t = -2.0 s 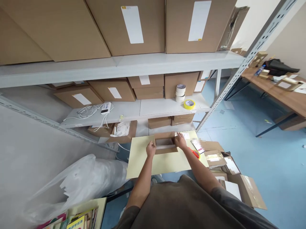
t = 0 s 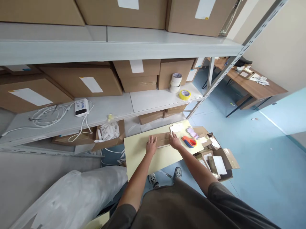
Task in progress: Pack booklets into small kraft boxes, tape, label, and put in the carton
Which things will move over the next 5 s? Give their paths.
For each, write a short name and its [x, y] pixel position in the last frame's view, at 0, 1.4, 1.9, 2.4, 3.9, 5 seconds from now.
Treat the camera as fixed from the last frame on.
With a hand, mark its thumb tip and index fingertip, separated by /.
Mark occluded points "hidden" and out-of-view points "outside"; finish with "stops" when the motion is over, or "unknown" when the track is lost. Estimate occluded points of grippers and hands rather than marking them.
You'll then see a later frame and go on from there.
small kraft box: [162, 140] [170, 143] [170, 144] [173, 146] hidden [170, 142]
orange and blue tape dispenser: [189, 142] [175, 138] [176, 139] [175, 140] [174, 140] [190, 139]
left hand: [158, 146]/[157, 137] [167, 149]/[166, 140] [167, 142]/[165, 137] [170, 137]/[171, 138] unknown
right hand: [170, 141]/[169, 133] [183, 140]/[182, 137] [181, 141]/[179, 140] [179, 142]/[178, 140] [176, 141]/[180, 139] [190, 137]/[195, 139]

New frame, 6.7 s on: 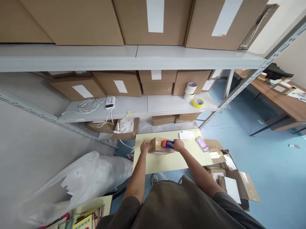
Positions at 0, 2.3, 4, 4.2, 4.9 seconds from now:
small kraft box: [160, 146] [167, 146] [167, 138] [166, 142] [166, 141]
orange and blue tape dispenser: [168, 144] [191, 146] [194, 151] stops
left hand: [150, 140]/[150, 141] [163, 141]/[162, 142] [164, 145]/[159, 140] [165, 154]/[161, 147] [178, 135]/[178, 133]
right hand: [168, 143]/[173, 144] [190, 146]/[194, 145] [172, 148]/[171, 142] [171, 155]/[171, 148] [187, 138]/[188, 133]

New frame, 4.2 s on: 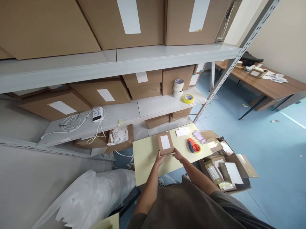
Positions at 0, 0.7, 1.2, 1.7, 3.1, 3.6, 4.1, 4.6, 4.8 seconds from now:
white shipping label: [181, 132] [181, 132] [180, 132] [182, 131] [189, 130] [157, 136] [153, 138] [180, 138] [183, 139]
white label sheet: hidden hidden hidden [183, 133] [189, 132] [193, 134] stops
left hand: [167, 155]/[162, 148] [176, 133]/[175, 132] [177, 132]/[177, 134] unknown
right hand: [173, 155]/[171, 148] [185, 135]/[185, 130] [182, 137]/[181, 131] [186, 131]/[187, 129] [196, 128]/[195, 127] [167, 134]/[166, 133] [164, 144]/[164, 146] [180, 142]/[179, 144] [188, 142]/[188, 144]

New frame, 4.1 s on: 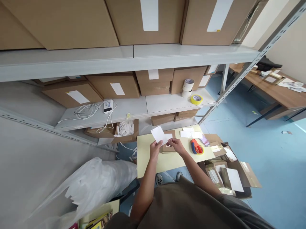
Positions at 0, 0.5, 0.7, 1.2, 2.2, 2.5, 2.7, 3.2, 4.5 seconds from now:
white shipping label: [158, 134] [185, 137] [188, 139] [192, 140] [122, 150] [114, 148] [128, 142] [166, 146] [173, 142]
label backing paper: hidden hidden hidden [196, 136] [128, 137] hidden hidden hidden hidden
left hand: [163, 140]/[163, 140] [184, 141]/[182, 139] [185, 138]/[185, 140] [189, 140]/[188, 141] [119, 152]/[122, 151] [116, 153]/[119, 152] [131, 147]/[132, 147] [164, 144]/[163, 143] [174, 146]/[173, 140]
right hand: [168, 141]/[168, 143] [184, 141]/[184, 142] [193, 142]/[192, 144] [196, 142]/[195, 143] [128, 133]/[131, 132] unknown

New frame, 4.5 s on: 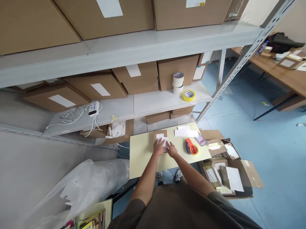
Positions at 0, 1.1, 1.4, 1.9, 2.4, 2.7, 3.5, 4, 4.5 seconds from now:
small kraft box: [161, 139] [149, 142] [159, 135] [202, 142] [228, 152] [222, 156] stops
left hand: [165, 148]/[165, 141] [144, 150]/[140, 144] [153, 145]/[150, 137] [207, 153]/[203, 141] [246, 157]/[239, 145] [242, 148]/[235, 139] [179, 136]/[177, 129] [175, 141]/[170, 133] [180, 156]/[178, 151]
right hand: [166, 149]/[166, 141] [145, 150]/[147, 147] [157, 145]/[159, 142] [214, 158]/[214, 154] [252, 170]/[253, 168] [259, 167]/[259, 164] [192, 138]/[192, 133] [188, 146]/[190, 140] [184, 152]/[187, 147]

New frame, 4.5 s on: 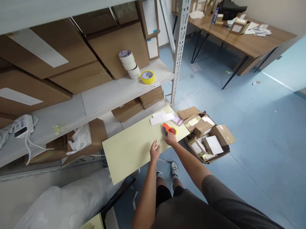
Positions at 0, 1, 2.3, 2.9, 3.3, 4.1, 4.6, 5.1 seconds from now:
orange and blue tape dispenser: [169, 130] [153, 121] [123, 101] [121, 92] stops
left hand: [159, 144]/[157, 139] [125, 130]/[122, 120] [78, 128]/[45, 127] [84, 139]/[74, 134] [82, 175]/[80, 169] outside outside outside
right hand: [164, 138]/[166, 133] [148, 133]/[148, 130] [122, 107]/[118, 101] [119, 95]/[115, 87] [104, 130]/[99, 124] outside outside outside

